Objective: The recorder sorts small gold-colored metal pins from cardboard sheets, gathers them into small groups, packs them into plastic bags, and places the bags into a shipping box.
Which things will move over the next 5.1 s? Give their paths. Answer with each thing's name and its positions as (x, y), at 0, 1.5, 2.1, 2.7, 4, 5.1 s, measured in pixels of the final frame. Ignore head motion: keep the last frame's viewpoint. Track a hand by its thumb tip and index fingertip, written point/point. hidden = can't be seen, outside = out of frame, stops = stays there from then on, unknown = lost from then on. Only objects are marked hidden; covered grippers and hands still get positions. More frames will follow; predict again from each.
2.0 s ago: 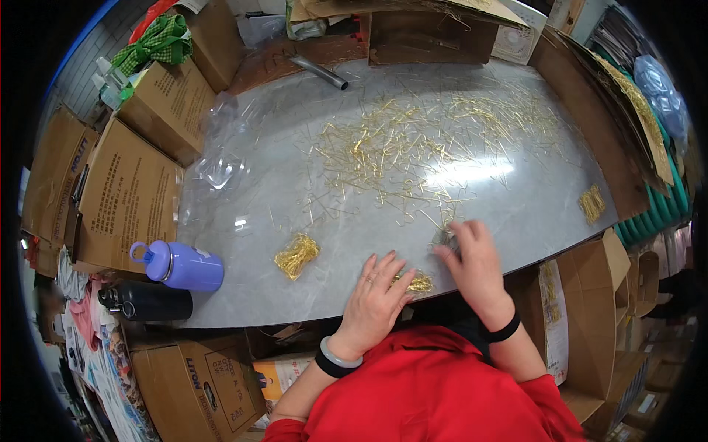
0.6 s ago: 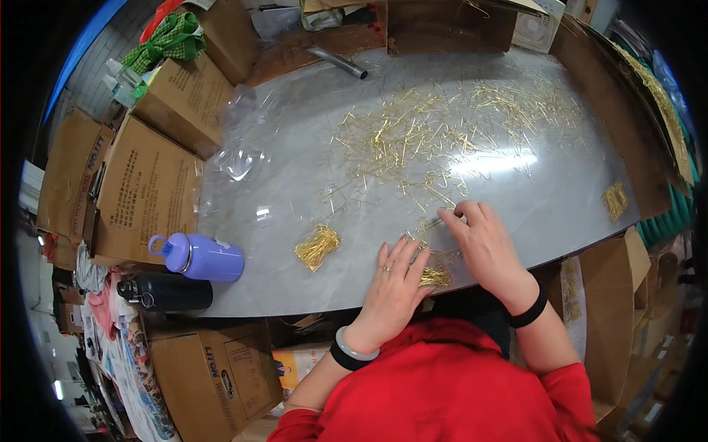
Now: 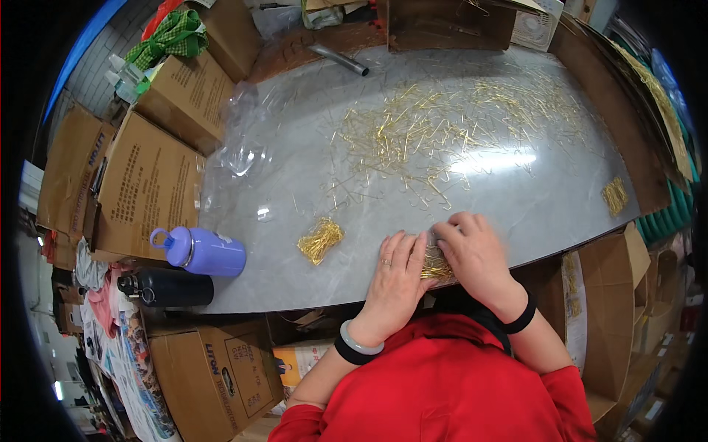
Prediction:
bunch of gold pins: (436, 264) (414, 264) (420, 261) (434, 256) (443, 254) (436, 241)
left hand: (428, 282)/(426, 236) (388, 276)/(385, 263) (399, 276)/(389, 256) (416, 280)/(407, 247) (428, 272)/(432, 237) (251, 141)/(230, 128)
right hand: (448, 245)/(444, 229) (430, 276)/(415, 247) (431, 277)/(419, 244) (447, 282)/(452, 222) (452, 278)/(460, 211) (456, 248)/(447, 229)

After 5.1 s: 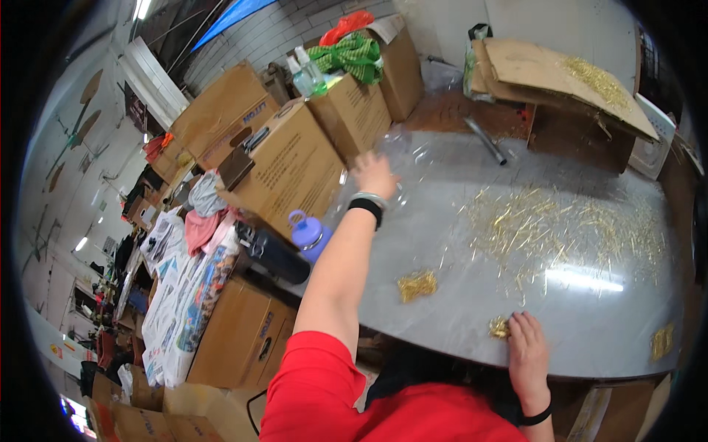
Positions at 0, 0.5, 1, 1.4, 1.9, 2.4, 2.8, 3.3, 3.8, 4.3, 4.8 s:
bunch of gold pins: (501, 327) (502, 324) (504, 323) (505, 323) (501, 326) (457, 376) (466, 352) (489, 340) (489, 343) stops
clear plastic tray: hidden hidden hidden (424, 221) (454, 390) (456, 378) (466, 354) (487, 342) (489, 343) stops
stack of clear plastic trays: (394, 188) (400, 202) (414, 227) (399, 233) stops
left hand: (395, 180)/(382, 160) (400, 203)/(391, 177) (396, 219)/(394, 203) (414, 211)/(407, 204) (447, 374)/(460, 371) (451, 357)/(471, 366) (468, 329)/(475, 329) (482, 364)/(484, 322) (481, 363)/(491, 327) stops
right hand: (513, 340)/(514, 321) (515, 337)/(515, 318) (516, 334)/(516, 316) (517, 334)/(518, 318) (513, 339)/(513, 322) (476, 386)/(469, 367) (482, 361)/(479, 346) (494, 349)/(493, 329) (501, 360)/(497, 340) (515, 330)/(517, 317) (510, 342)/(510, 329)

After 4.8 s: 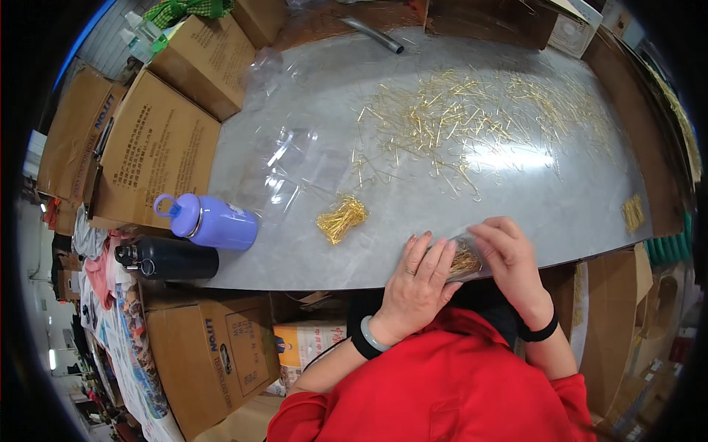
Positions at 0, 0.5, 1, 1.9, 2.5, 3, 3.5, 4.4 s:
bunch of gold pins: (465, 260) (460, 261) (425, 231) (402, 199) stops
clear plastic tray: (465, 262) (461, 262) (425, 232) (403, 201) stops
small bunch of gold pins: hidden hidden hidden (457, 231) (477, 245) (464, 248) (462, 252) (458, 259)
left hand: (454, 283)/(454, 245) (455, 289)/(449, 248) (420, 257)/(414, 217) (451, 267)/(439, 228) (461, 263)/(462, 227) (449, 257)/(458, 223) (455, 260)/(462, 215) (456, 274)/(457, 239)
right hand: (479, 248)/(475, 234) (488, 241)/(480, 209) (468, 231)/(458, 198) (483, 254)/(470, 237) (493, 257)/(492, 231) (474, 263)/(470, 220) (468, 258)/(461, 231) (474, 262)/(471, 246)

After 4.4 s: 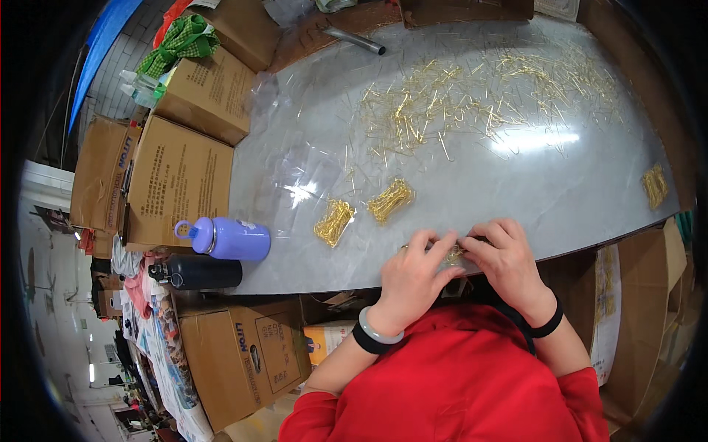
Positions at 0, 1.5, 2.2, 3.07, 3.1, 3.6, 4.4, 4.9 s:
clear tray of gold pins: (334, 222) (334, 222) (335, 224) (437, 307) (436, 307) (431, 311) (434, 270) (443, 256)
small bunch of gold pins: (456, 254) hidden (442, 256) (431, 256) (432, 256) hidden hidden hidden
left hand: (456, 270)/(452, 235) (447, 263)/(448, 241) (324, 238)/(332, 247) (418, 311)/(425, 318) (417, 311)/(424, 318) (421, 315)/(423, 319) (426, 267)/(418, 237) (429, 255)/(420, 233)
right hand: (474, 257)/(468, 240) (469, 256)/(463, 241) (466, 257)/(458, 244) (460, 258)/(449, 249) (460, 258)/(448, 250) (455, 302)/(442, 291) (456, 258)/(446, 244) (450, 280)/(460, 226)

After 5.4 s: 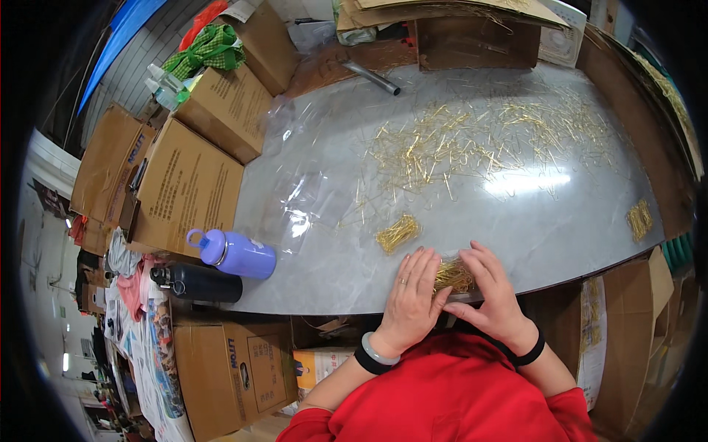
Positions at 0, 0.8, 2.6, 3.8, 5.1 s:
clear tray of gold pins: (454, 277) (461, 275) (440, 279) (625, 222) (624, 228)
left hand: (446, 287)/(436, 254) (448, 290)/(447, 261) (440, 311)/(410, 244) (418, 295)/(416, 265) (440, 312)/(443, 280)
right hand: (451, 303)/(463, 254) (463, 299)/(480, 257) (437, 291)/(442, 257) (609, 220)/(636, 203) (476, 204)/(460, 192)

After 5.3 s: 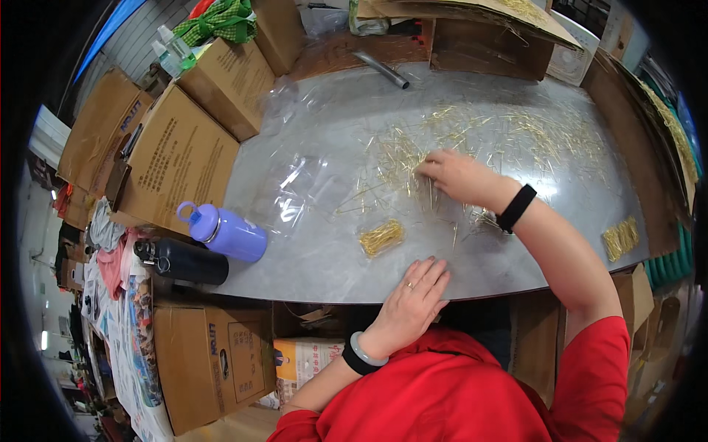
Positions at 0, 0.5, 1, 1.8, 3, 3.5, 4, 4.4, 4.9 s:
loose bunch of gold pins: (478, 221) (472, 249) (470, 256) (453, 263) (457, 265) (456, 270) (436, 272) (453, 269) (453, 267)
left hand: (442, 303)/(448, 274) (444, 298)/(440, 259) (453, 304)/(436, 254) (448, 286)/(444, 243) (450, 281)/(449, 241) (445, 283)/(451, 245) (427, 288)/(419, 249) (439, 282)/(447, 246) (438, 281)/(448, 243)
right hand: (439, 184)/(423, 174) (472, 284)/(476, 240) (476, 266)/(473, 241) (465, 277)/(464, 261) (473, 281)/(468, 259) (458, 288)/(460, 252) (454, 281)/(451, 256) (460, 279)/(458, 240) (474, 274)/(462, 243)

